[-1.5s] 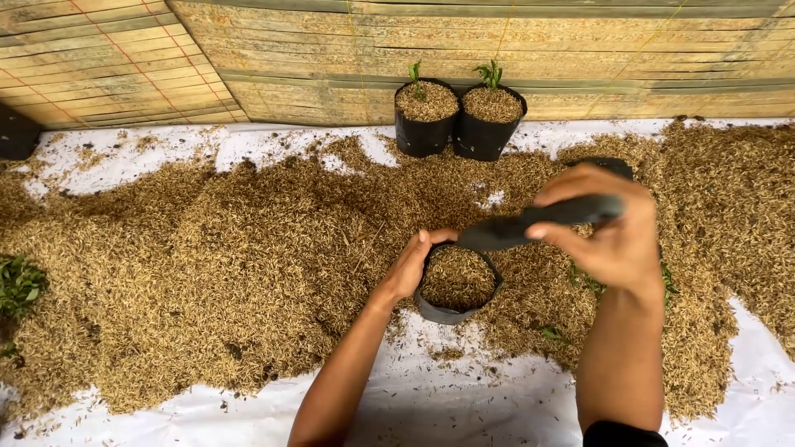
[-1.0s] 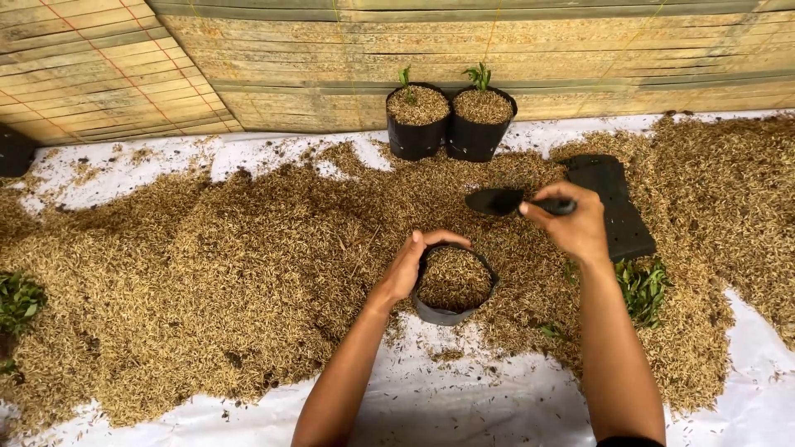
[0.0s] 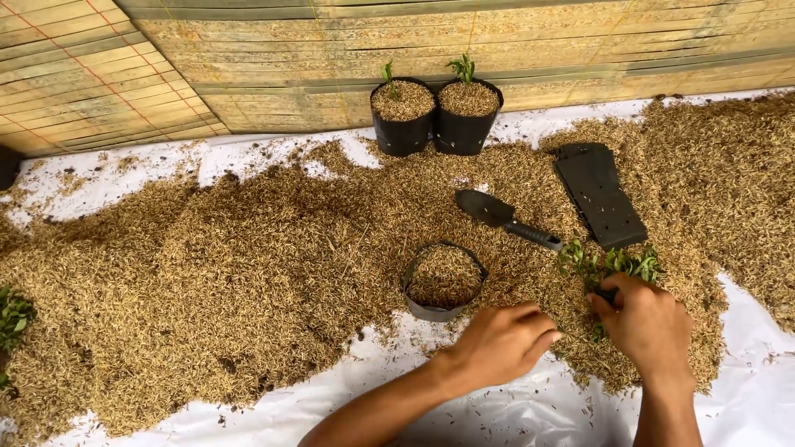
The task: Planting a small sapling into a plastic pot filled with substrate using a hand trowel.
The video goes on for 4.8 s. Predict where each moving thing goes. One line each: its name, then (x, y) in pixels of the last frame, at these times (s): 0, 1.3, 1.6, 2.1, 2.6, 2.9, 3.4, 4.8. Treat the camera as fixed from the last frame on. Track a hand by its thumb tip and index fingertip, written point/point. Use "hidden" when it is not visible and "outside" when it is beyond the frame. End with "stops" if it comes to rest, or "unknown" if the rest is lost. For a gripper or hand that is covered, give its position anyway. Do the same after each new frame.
black hand trowel: (507, 220) (507, 220) (507, 220) (507, 220) (507, 220) (507, 220) (507, 215) (485, 259)
small green sapling: (575, 258) (575, 256) (560, 233) (504, 207) (427, 198) (425, 214) (441, 203) (409, 229)
left hand: (556, 333)/(549, 336) (564, 282)/(568, 279) (560, 271)/(563, 264) (511, 252)/(511, 244) (443, 234)/(441, 225) (448, 239)/(447, 229) (439, 241)/(447, 237) (421, 251)/(420, 239)
right hand: (594, 295)/(602, 293) (576, 302)/(570, 308) (583, 297)/(583, 301) (562, 262)/(562, 246) (443, 254)/(441, 240) (452, 249)/(446, 245) (531, 240)/(524, 228) (530, 255)/(520, 244)

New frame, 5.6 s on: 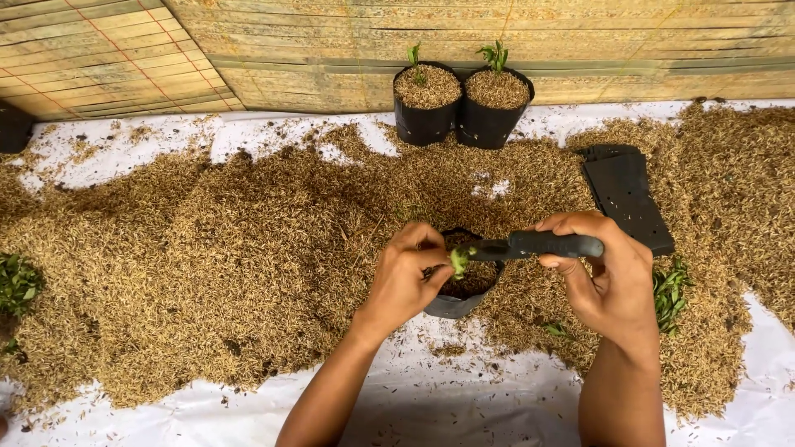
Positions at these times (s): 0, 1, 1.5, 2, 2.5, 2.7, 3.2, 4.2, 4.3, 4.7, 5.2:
black hand trowel: (515, 247) (519, 256) (519, 251) (547, 257) (513, 304) (502, 296) (530, 285) (506, 242) (503, 240) (493, 244) (536, 260)
small green sapling: (460, 261) (466, 261) (471, 257) (475, 258) (470, 255) (470, 255) (470, 257) (478, 271) (478, 271) (481, 274) (470, 262)
left hand: (458, 268)/(456, 269) (453, 275)/(454, 261) (447, 274)/(460, 261) (456, 274)/(465, 264) (456, 276)/(462, 269) (456, 276)/(462, 269) (455, 276)/(462, 270) (461, 291)/(464, 277) (462, 290)/(466, 272) (465, 286)/(470, 278) (459, 276)/(461, 273)
right hand: (553, 255)/(557, 231) (558, 271)/(561, 246) (562, 253)/(563, 234) (586, 262)/(595, 238) (559, 328)/(551, 306) (553, 315)/(538, 301) (573, 319)/(573, 301) (546, 243)/(539, 226) (548, 239)/(538, 223) (549, 243)/(518, 227) (593, 271)/(582, 255)

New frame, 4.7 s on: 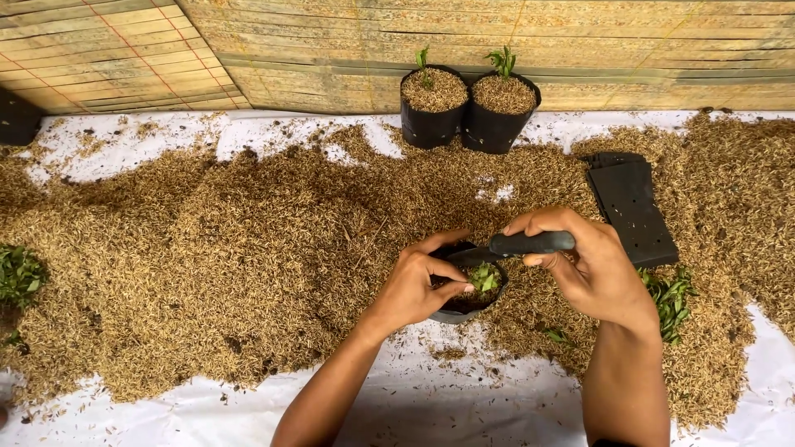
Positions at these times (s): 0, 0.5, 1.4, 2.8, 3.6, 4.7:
black hand trowel: (497, 248) (540, 265) (512, 292) (534, 265) (527, 198) (577, 278)
small green sapling: (483, 278) (473, 266) (471, 254) (469, 262) (481, 258) (476, 251)
left hand: (468, 290)/(472, 282) (462, 279)/(464, 277) (463, 275)/(466, 273) (452, 277)/(460, 271) (463, 279)/(470, 276) (470, 272)/(471, 262)
right hand: (552, 249)/(522, 233) (596, 278)/(586, 262) (559, 318)/(539, 314) (582, 265)/(565, 252) (553, 207)/(558, 191) (604, 293)/(595, 269)

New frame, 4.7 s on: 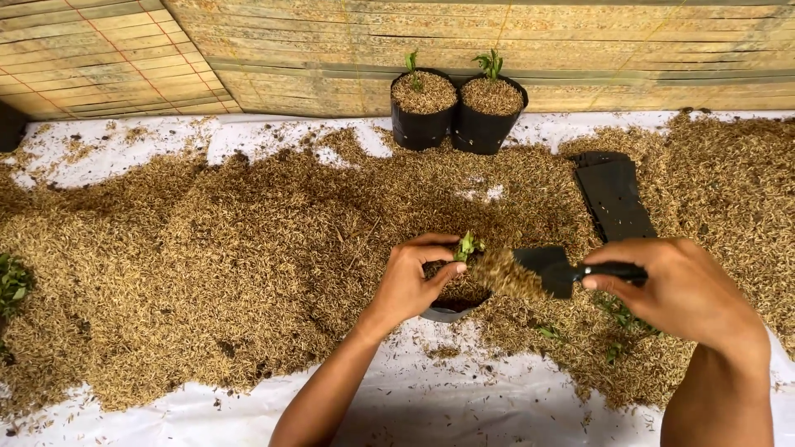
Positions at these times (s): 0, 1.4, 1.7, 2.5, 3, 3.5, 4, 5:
black hand trowel: (565, 272) (578, 216) (499, 184) (524, 214) (528, 190) (454, 184) (516, 200) (513, 292)
small green sapling: (467, 248) (468, 262) (470, 262) (475, 268) (478, 278) (478, 276) (475, 269) (461, 248)
left hand: (462, 269)/(463, 259) (463, 280)/(460, 276) (454, 279)/(461, 275) (464, 283)/(465, 271) (463, 289)/(466, 280) (458, 288)/(464, 284) (462, 285)/(463, 280) (456, 270)/(455, 264)
right hand: (592, 286)/(582, 264) (599, 220)/(604, 212) (516, 194)/(516, 188) (549, 221)/(537, 212) (561, 188)/(556, 184) (472, 194)/(469, 185) (543, 210)/(541, 200) (528, 309)/(538, 294)

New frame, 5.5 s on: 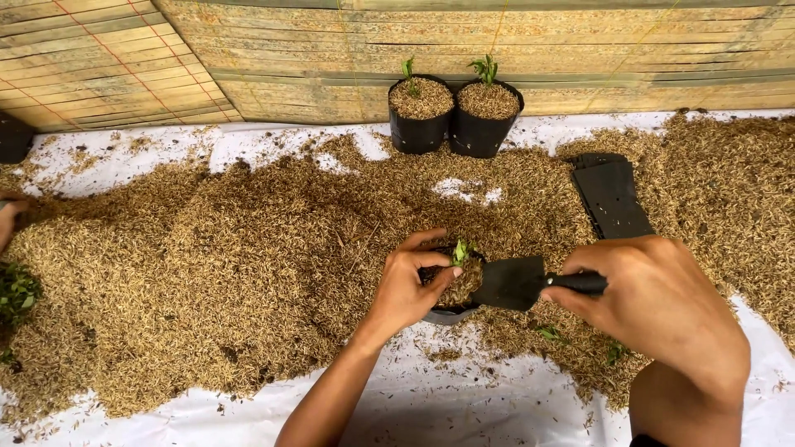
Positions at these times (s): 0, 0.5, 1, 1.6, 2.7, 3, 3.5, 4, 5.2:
black hand trowel: (537, 282) (514, 242) (509, 212) (479, 215) (472, 295) (483, 292) (461, 290) (456, 293) (497, 277)
left hand: (456, 275)/(456, 269) (456, 284)/(459, 272) (422, 268)/(438, 240) (384, 256)/(435, 234) (456, 270)/(464, 270) (395, 269)/(438, 233) (394, 286)/(438, 245) (400, 290)/(435, 247) (398, 256)/(457, 246)
right hand: (552, 300)/(575, 288) (529, 246)/(539, 230) (531, 197)/(543, 187) (495, 192)/(502, 173) (475, 329)/(485, 298) (494, 321)/(516, 292) (468, 307)/(475, 281) (467, 298)/(470, 274) (534, 279)/(517, 270)

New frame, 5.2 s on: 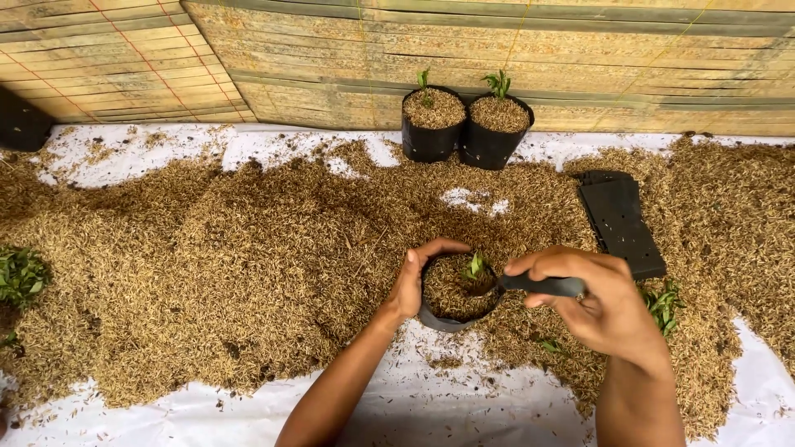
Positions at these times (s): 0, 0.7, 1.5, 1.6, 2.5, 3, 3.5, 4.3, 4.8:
black hand trowel: (507, 283) (501, 293) (523, 247) (512, 245) (455, 259) (454, 253) (453, 266) (468, 261) (466, 260)
right hand: (543, 287)/(527, 277) (532, 299)/(518, 292) (540, 249)/(553, 231) (527, 246)/(537, 224) (471, 274)/(465, 265) (474, 265)/(470, 254) (474, 270)/(466, 266) (486, 279)/(483, 270) (480, 279)/(477, 271)

